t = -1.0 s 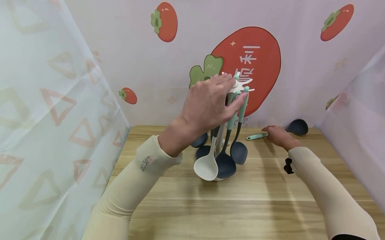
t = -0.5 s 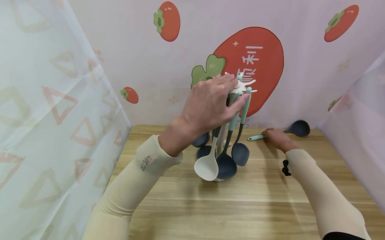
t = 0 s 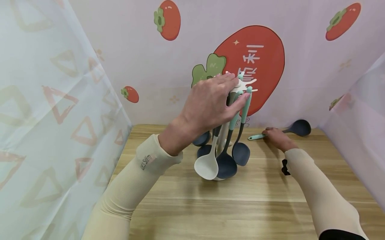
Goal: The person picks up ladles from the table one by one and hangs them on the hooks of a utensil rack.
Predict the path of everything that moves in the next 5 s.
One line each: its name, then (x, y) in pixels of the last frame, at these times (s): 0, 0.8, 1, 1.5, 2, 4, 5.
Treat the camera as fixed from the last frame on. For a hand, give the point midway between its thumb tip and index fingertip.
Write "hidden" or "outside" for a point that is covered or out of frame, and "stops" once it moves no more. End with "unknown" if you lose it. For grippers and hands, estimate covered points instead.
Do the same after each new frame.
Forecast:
dark blue ladle with mint handle: (285, 131) (287, 131) (285, 131) (281, 128) (277, 125) (259, 113) (244, 117)
right hand: (262, 137) (266, 132) (267, 130) (267, 122) (266, 118) (252, 104) (241, 109)

